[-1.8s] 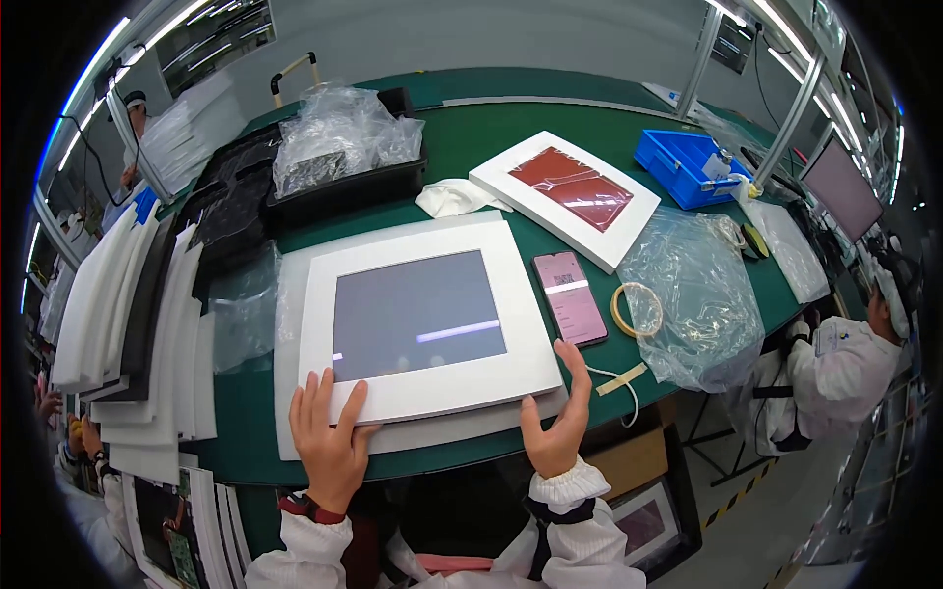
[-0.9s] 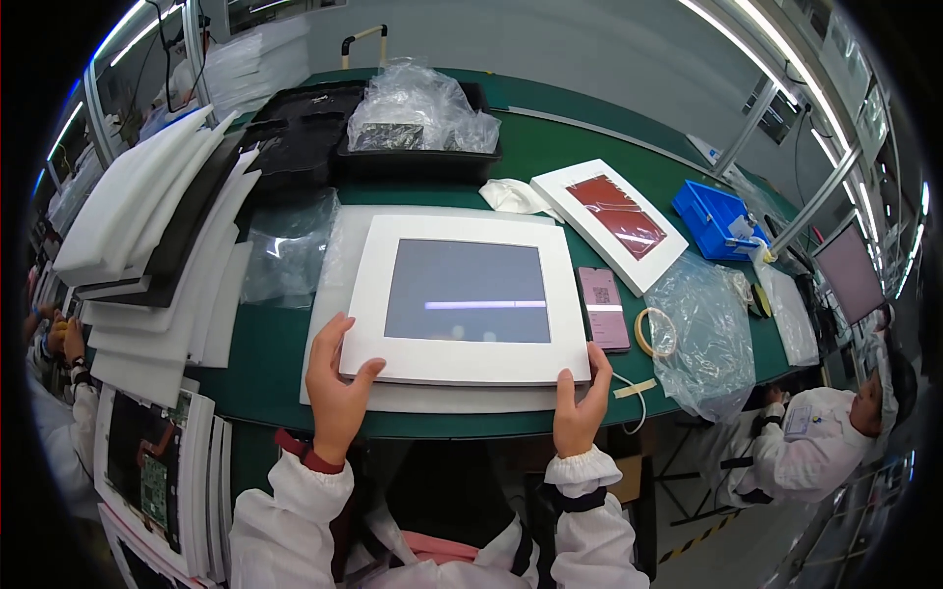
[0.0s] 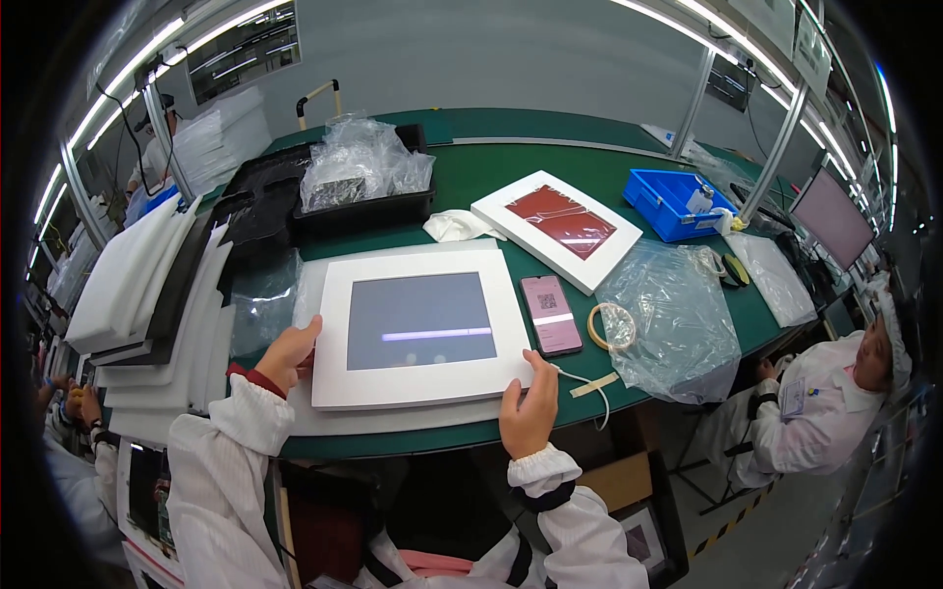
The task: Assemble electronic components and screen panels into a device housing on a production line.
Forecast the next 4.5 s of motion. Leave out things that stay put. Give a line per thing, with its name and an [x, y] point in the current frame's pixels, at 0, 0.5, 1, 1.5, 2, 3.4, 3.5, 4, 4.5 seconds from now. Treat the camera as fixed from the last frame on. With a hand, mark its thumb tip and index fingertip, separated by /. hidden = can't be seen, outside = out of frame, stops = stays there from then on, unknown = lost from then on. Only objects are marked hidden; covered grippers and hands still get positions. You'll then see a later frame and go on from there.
white-framed display device with black back: [420, 322] [421, 305] [418, 276] [403, 332] [415, 347] [410, 355] stops
flat black battery pack: hidden hidden hidden [421, 319] [432, 336] [430, 343] [432, 344] [426, 333] [526, 227]
left hand: [320, 313]/[321, 338] [308, 304]/[323, 316] [278, 310]/[284, 297] [301, 338]/[296, 332] [308, 364]/[313, 333] [436, 448]/[428, 412] stops
right hand: [519, 383]/[531, 355] [530, 358]/[545, 329] [565, 262]/[555, 246] [529, 339]/[522, 331] [532, 344]/[524, 335] [445, 301]/[427, 286] [444, 301]/[428, 287] [430, 300]/[429, 290] [553, 222]/[563, 221]

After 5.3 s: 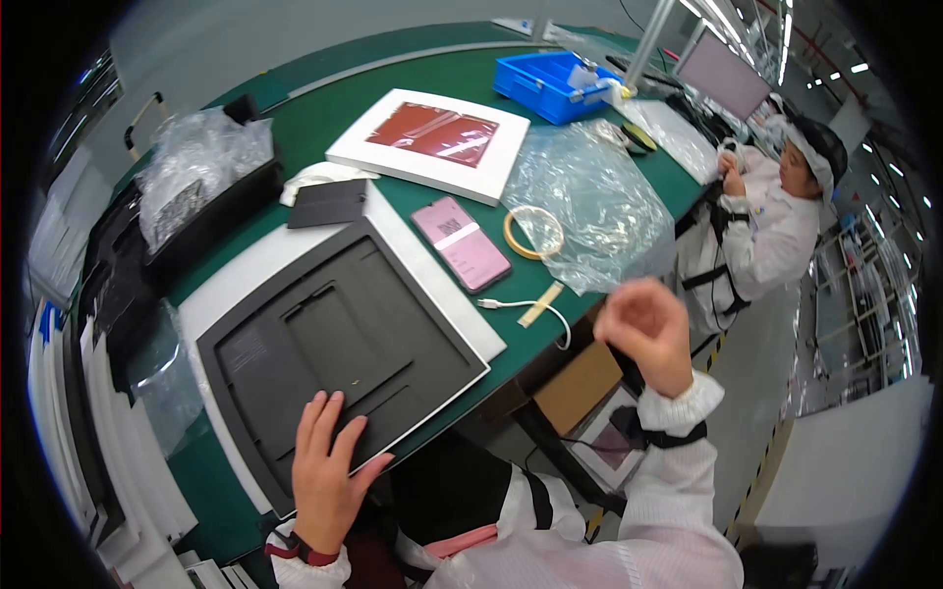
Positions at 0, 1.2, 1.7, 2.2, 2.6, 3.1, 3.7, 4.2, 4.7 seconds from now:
flat black battery pack: hidden hidden hidden hidden [586, 370] [510, 463] [368, 502] [255, 491] [234, 393]
small clear plastic bag: hidden hidden hidden hidden [597, 373] [511, 456] [359, 507] [282, 457] [234, 394]
left hand: [379, 460]/[355, 427] [401, 501]/[372, 483] [404, 505]/[369, 490] [391, 483]/[354, 478] [477, 473]/[481, 472] [542, 496]/[520, 443] [401, 555]/[376, 469] [296, 529]/[269, 466] [188, 386]/[206, 383]
right hand: [595, 328]/[601, 296] [361, 340]/[352, 339] [386, 338]/[379, 336] [504, 323]/[500, 318] [612, 387]/[609, 381] [564, 483]/[564, 437] [434, 468]/[427, 423] [372, 424]/[368, 387] [330, 393]/[310, 379]

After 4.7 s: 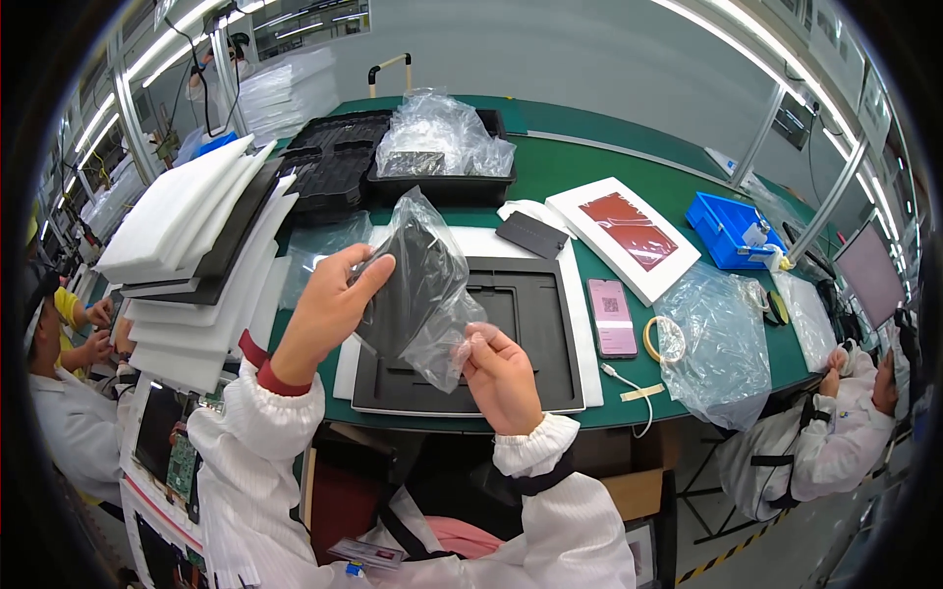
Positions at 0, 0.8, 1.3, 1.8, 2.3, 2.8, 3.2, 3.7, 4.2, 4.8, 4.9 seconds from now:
flat black battery pack: [410, 294] [429, 303] [432, 324] [414, 333] [409, 329] [529, 312] [479, 313] [497, 309] [494, 313] [489, 327] [492, 333]
small clear plastic bag: [420, 292] [429, 289] [424, 312] [406, 324] [372, 301] [319, 265] [320, 275] stops
left hand: [392, 263]/[396, 273] [363, 241]/[372, 257] [361, 263]/[367, 278] [350, 267]/[364, 290] [294, 258]/[311, 265] [287, 295]/[268, 277] [463, 294]/[484, 284] [482, 293]/[474, 278] [475, 312]/[467, 266] [478, 322]/[476, 294] [479, 321]/[479, 293]
right hand: [472, 343]/[461, 328] [456, 328]/[452, 331] [467, 338]/[463, 338] [455, 353]/[446, 353] [452, 351]/[438, 353] [539, 332]/[538, 323] [491, 327]/[464, 315] [521, 306]/[528, 252] [516, 310]/[511, 268] [502, 314]/[506, 280] [503, 313]/[507, 280]

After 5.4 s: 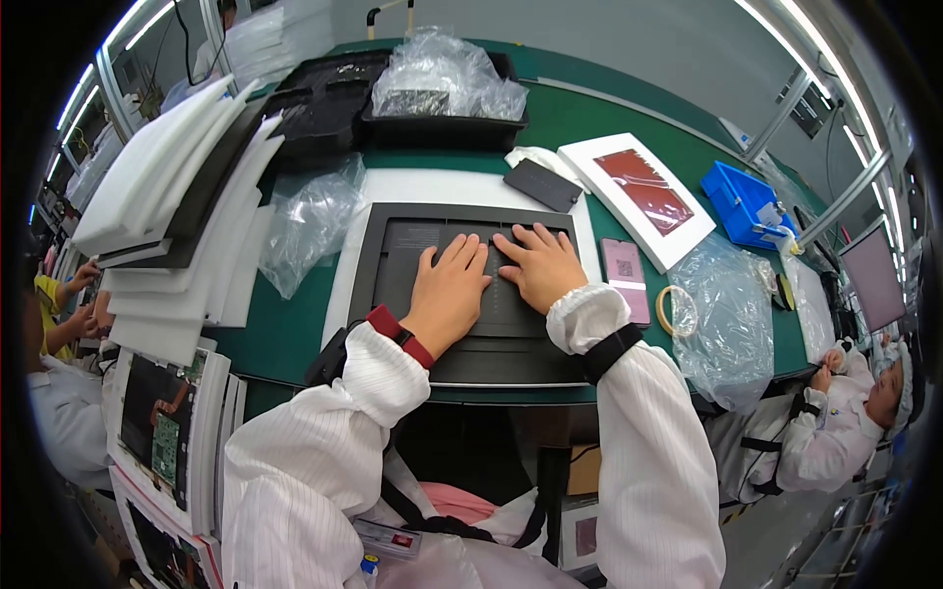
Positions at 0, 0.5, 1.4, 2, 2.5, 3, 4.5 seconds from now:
white-framed display device with black back: [471, 289] [477, 289] [476, 168] [508, 137] [487, 267] stops
flat black battery pack: [542, 186] [542, 186] [542, 186] [542, 186] [542, 186] [542, 186] [562, 160]
white USB cable: [652, 365] [652, 365] [652, 365] [652, 365] [652, 365] [640, 333] [698, 363]
left hand: [483, 280]/[482, 248] [430, 393]/[427, 363] [353, 183]/[328, 154] [349, 133]/[356, 149] [380, 252]/[376, 265] [403, 248]/[396, 224] [554, 179]/[542, 135]
right hand: [506, 270]/[501, 235] [534, 383]/[540, 362] [613, 183]/[609, 173] [647, 153]/[631, 158] [594, 258]/[589, 271] [628, 338]/[632, 320] [615, 344]/[619, 337]

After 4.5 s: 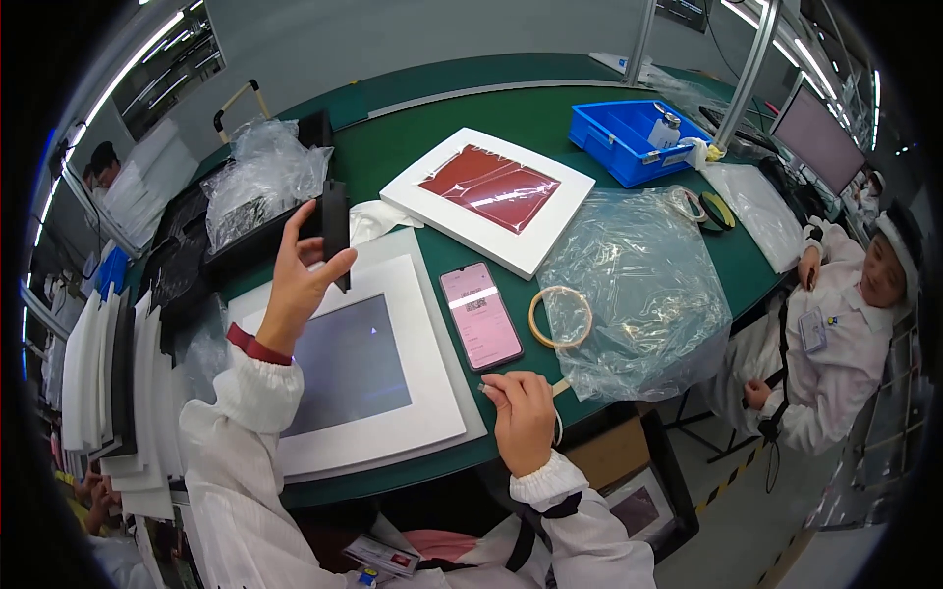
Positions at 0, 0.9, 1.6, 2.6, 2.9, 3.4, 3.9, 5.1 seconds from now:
flat black battery pack: [336, 233] [461, 342] [450, 335] [462, 326] [460, 336] [459, 333] [479, 315] [492, 312]
white USB cable: [551, 412] [538, 454] [524, 441] [531, 440] [532, 444] [537, 440] [522, 434] [496, 448]
left hand: [340, 256]/[319, 210] [463, 343]/[462, 330] [462, 351]/[442, 327] [471, 343]/[457, 312] [470, 344]/[460, 316] [468, 343]/[458, 316] [474, 314]/[478, 295] [489, 313]/[498, 303]
right hand: [488, 388]/[490, 379] [508, 377]/[509, 371] [501, 374]/[514, 368] [513, 366]/[516, 364] [511, 370]/[514, 365] [510, 369]/[513, 367] [506, 368]/[506, 352] [515, 364]/[515, 353]

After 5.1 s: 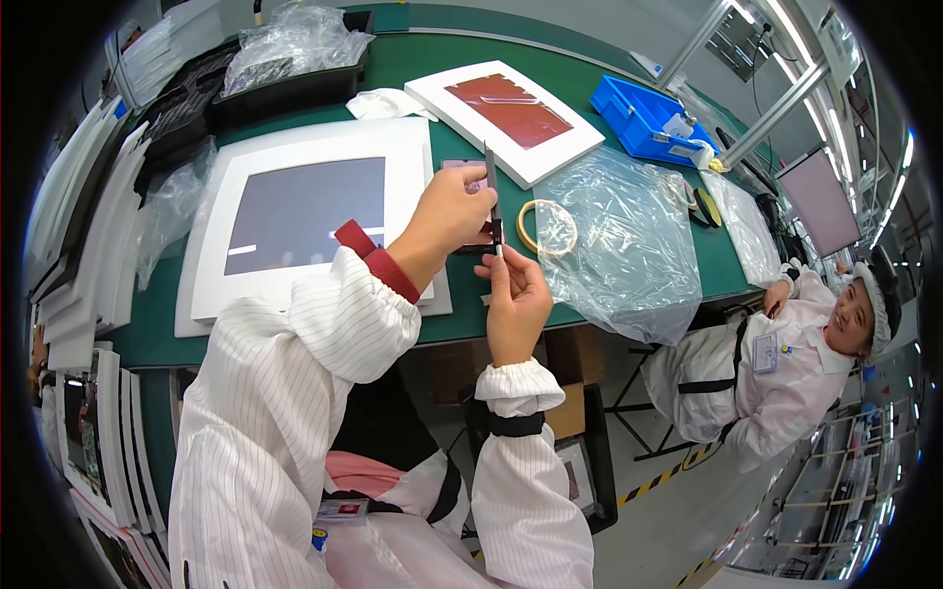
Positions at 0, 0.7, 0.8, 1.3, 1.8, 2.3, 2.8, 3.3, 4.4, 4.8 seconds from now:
flat black battery pack: [492, 199] [486, 192] [466, 194] [461, 198] [426, 159] [298, 158] [379, 197] [431, 207] [445, 207] [442, 214]
white USB cable: [500, 255] [497, 258] [487, 257] [498, 258] [487, 262] [474, 267] [475, 266] [489, 265] [483, 267] [482, 261]
left hand: [491, 194]/[500, 192] [475, 228]/[464, 182] [473, 237]/[466, 196] [473, 239]/[463, 207] [447, 190]/[433, 170] [309, 173]/[301, 160] [361, 192]/[373, 202] [442, 211]/[428, 202] [461, 250]/[436, 200] [461, 232]/[441, 197]
right hand: [499, 258]/[500, 250] [494, 260]/[513, 252] [491, 259]/[514, 251] [497, 254]/[498, 257] [492, 260]/[486, 258] [480, 267]/[479, 256] [478, 269]/[482, 263] [491, 267]/[492, 262] [485, 269]/[487, 269] [488, 265]/[487, 261]

